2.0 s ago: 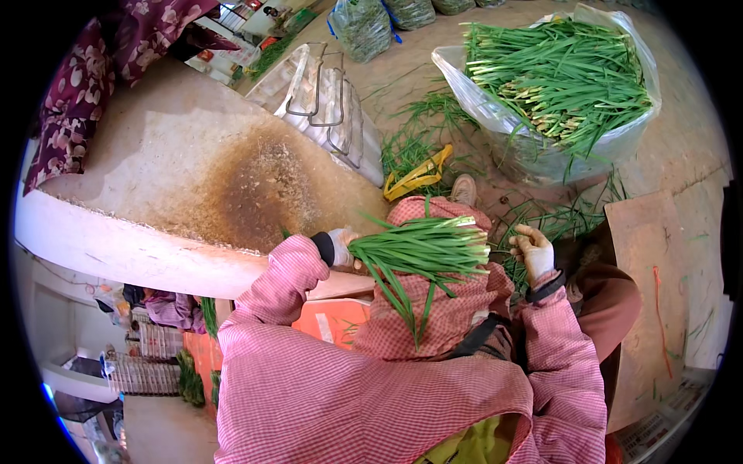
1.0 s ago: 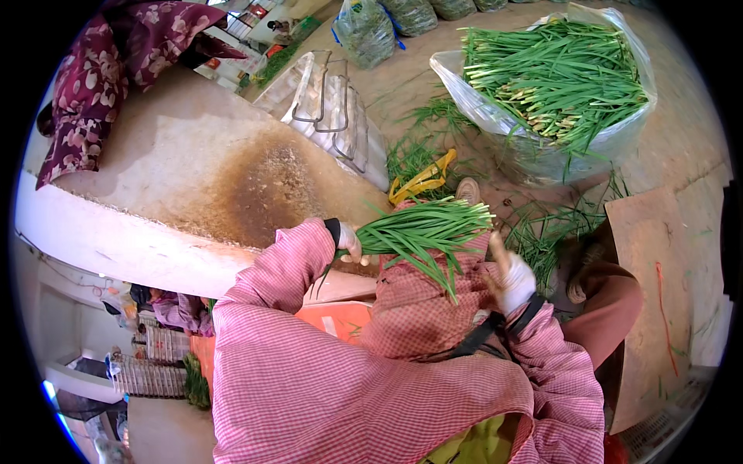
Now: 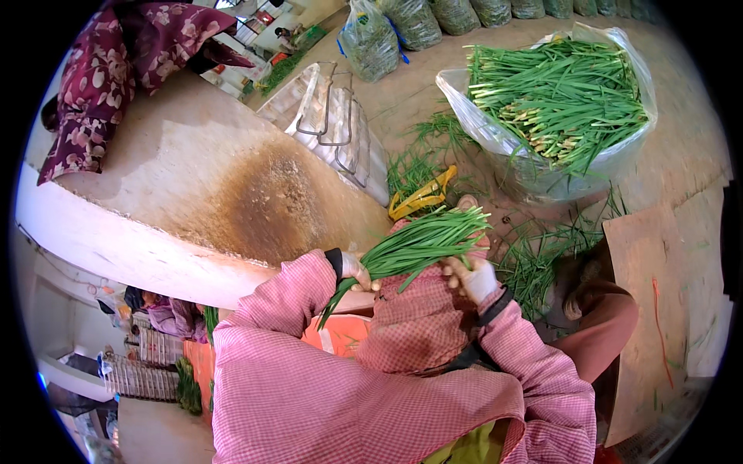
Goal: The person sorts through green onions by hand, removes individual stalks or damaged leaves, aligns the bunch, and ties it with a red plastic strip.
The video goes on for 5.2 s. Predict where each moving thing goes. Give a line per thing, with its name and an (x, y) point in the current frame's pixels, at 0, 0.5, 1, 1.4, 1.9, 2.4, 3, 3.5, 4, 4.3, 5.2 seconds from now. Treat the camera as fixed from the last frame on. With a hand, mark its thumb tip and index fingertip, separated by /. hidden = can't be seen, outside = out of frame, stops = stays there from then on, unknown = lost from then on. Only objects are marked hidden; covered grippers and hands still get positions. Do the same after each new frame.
bunch of green onions: (423, 244) (462, 204) (468, 310) (485, 337) (477, 324) (487, 323) (483, 252) (362, 207) (515, 277) (636, 369) hidden
left hand: (368, 287)/(381, 279) (401, 230)/(413, 207) (405, 358)/(420, 326) (456, 351)/(494, 323) (462, 353)/(475, 336) (465, 355)/(478, 332) (481, 284)/(486, 262) (341, 219)/(348, 201) (465, 211)/(495, 200) (496, 215)/(507, 204) (599, 93)/(590, 56)
right hand: (461, 263)/(462, 263) (500, 212)/(484, 205) (512, 259)/(473, 250) (511, 256)/(457, 266) (502, 300)/(503, 305) (506, 261)/(508, 259) (482, 271)/(487, 255) (341, 242)/(332, 180) (498, 327)/(509, 300) (649, 346)/(651, 342) (626, 106)/(623, 90)

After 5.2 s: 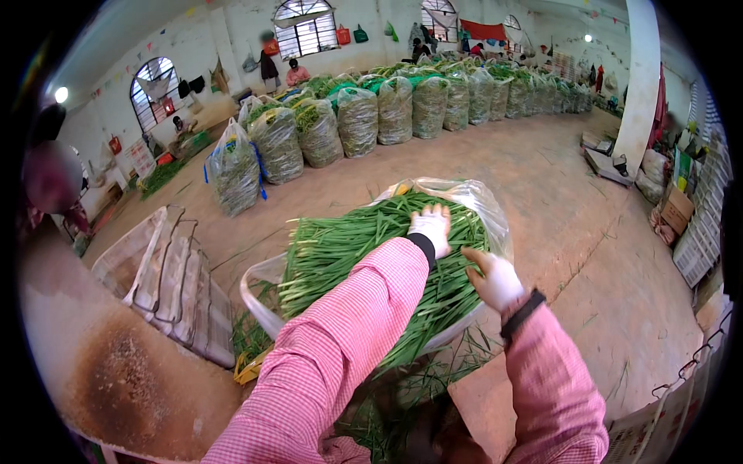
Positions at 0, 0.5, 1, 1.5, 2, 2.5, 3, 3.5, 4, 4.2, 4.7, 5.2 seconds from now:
bunch of green onions: hidden (421, 216) (419, 211) (417, 225) (372, 213) (375, 220) (406, 242) (407, 235) (385, 202) (352, 123) (263, 432) (224, 406)
left hand: (446, 252)/(441, 208) (402, 237)/(399, 209) (400, 243)/(397, 196) (400, 256)/(400, 209) (361, 226)/(355, 206) (373, 225)/(380, 208) (381, 278)/(383, 223) (388, 228)/(403, 207) (267, 209)/(263, 176) (158, 205)/(149, 166) (307, 450)/(318, 424) (221, 427)/(230, 402)
right hand: (475, 270)/(473, 250) (520, 223)/(520, 215) (498, 163)/(488, 160) (426, 156)/(432, 167) (544, 191)/(534, 188) (344, 241)/(391, 184) (404, 234)/(417, 219) (398, 235)/(432, 192) (426, 146)/(438, 135) (446, 68)/(451, 27) (180, 410)/(180, 354) (219, 432)/(224, 387)

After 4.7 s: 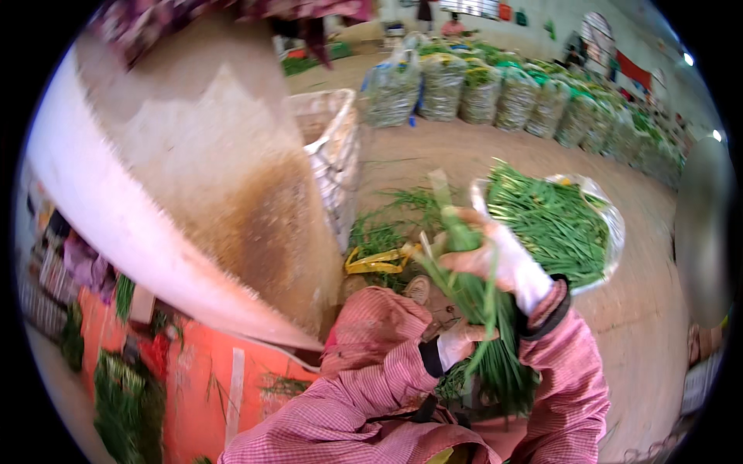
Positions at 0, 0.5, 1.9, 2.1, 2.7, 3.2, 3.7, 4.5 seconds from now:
bunch of green onions: (485, 302) (430, 275) (391, 347) (381, 345) (376, 354) (385, 357) (376, 348) (408, 365)
left hand: (489, 332)/(496, 314) (419, 294)/(429, 274) (330, 325)/(366, 309) (320, 333)/(354, 317) (324, 338)/(353, 321) (336, 329)/(371, 327) (327, 321)/(360, 312) (366, 328)/(389, 318)
right hand: (450, 259)/(452, 213) (413, 298)/(432, 260) (453, 358)/(453, 348) (479, 361)/(486, 353) (472, 364)/(485, 351) (437, 361)/(436, 347) (429, 374)/(437, 337) (446, 335)/(433, 302)

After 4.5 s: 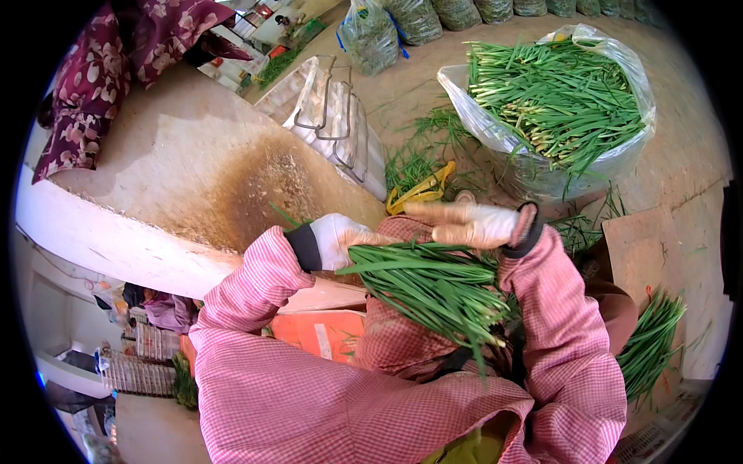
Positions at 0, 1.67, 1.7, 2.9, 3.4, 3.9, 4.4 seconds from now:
bunch of green onions: (427, 290) (430, 225) (429, 215) (474, 331) (462, 323) (470, 329) (473, 327)
left hand: (367, 263)/(391, 245) (367, 237)/(382, 232) (372, 219)/(386, 215) (444, 364)/(467, 342) (451, 356)/(464, 336) (452, 365)/(468, 340) (463, 358)/(472, 342)
right hand: (442, 244)/(425, 212) (506, 284)/(521, 279) (497, 283)/(507, 282) (569, 268)/(515, 251) (484, 322)/(490, 263) (533, 270)/(554, 230) (568, 238)/(560, 244)

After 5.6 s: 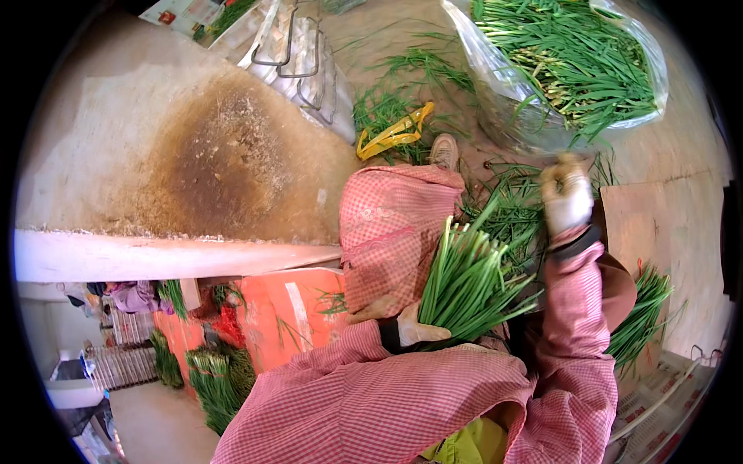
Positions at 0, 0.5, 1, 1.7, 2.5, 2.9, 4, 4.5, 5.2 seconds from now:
bunch of green onions: (467, 288) (461, 290) (450, 288) (390, 184) (473, 238) (506, 225) (621, 318) (638, 314) (663, 307)
left hand: (447, 335)/(459, 298) (438, 336)/(455, 303) (432, 328)/(448, 304) (419, 191)/(427, 168) (461, 293)/(491, 264) (492, 250)/(512, 230) (609, 175)/(621, 148) (602, 101)/(607, 58) (585, 68)/(595, 35)
right hand: (530, 187)/(550, 173) (540, 228)/(551, 197) (546, 273)/(558, 246) (383, 193)/(364, 131) (581, 97)/(566, 104) (501, 254)/(550, 201) (650, 315)/(671, 330) (637, 75)/(663, 54) (653, 79)/(660, 80)

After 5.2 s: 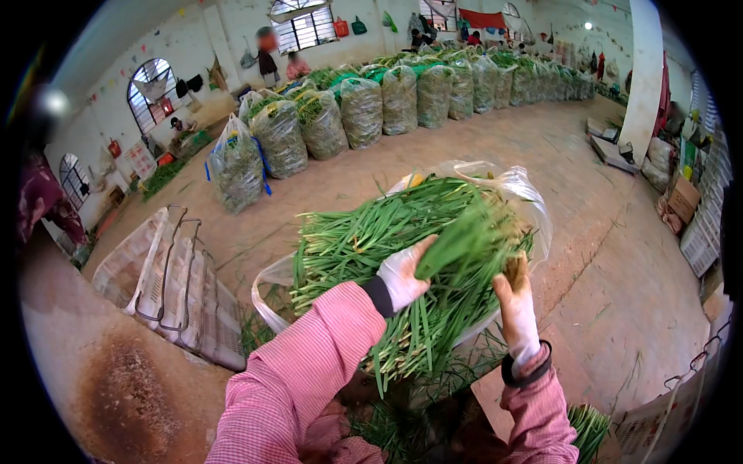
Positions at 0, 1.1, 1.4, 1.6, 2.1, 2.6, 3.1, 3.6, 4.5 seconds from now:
bunch of green onions: (470, 240) (472, 325) (538, 420) (471, 369) (437, 326) (614, 141) (232, 461) (284, 447) outside
left hand: (431, 281)/(438, 234) (461, 265)/(441, 215) (436, 264)/(431, 238) (439, 267)/(435, 238) (434, 262)/(443, 258) (285, 273)/(273, 234) outside/(246, 426) outside/(281, 427) outside
right hand: (506, 267)/(524, 241) (526, 299)/(525, 285) (608, 341)/(600, 330) (524, 305)/(525, 285) (427, 283)/(438, 264) unknown

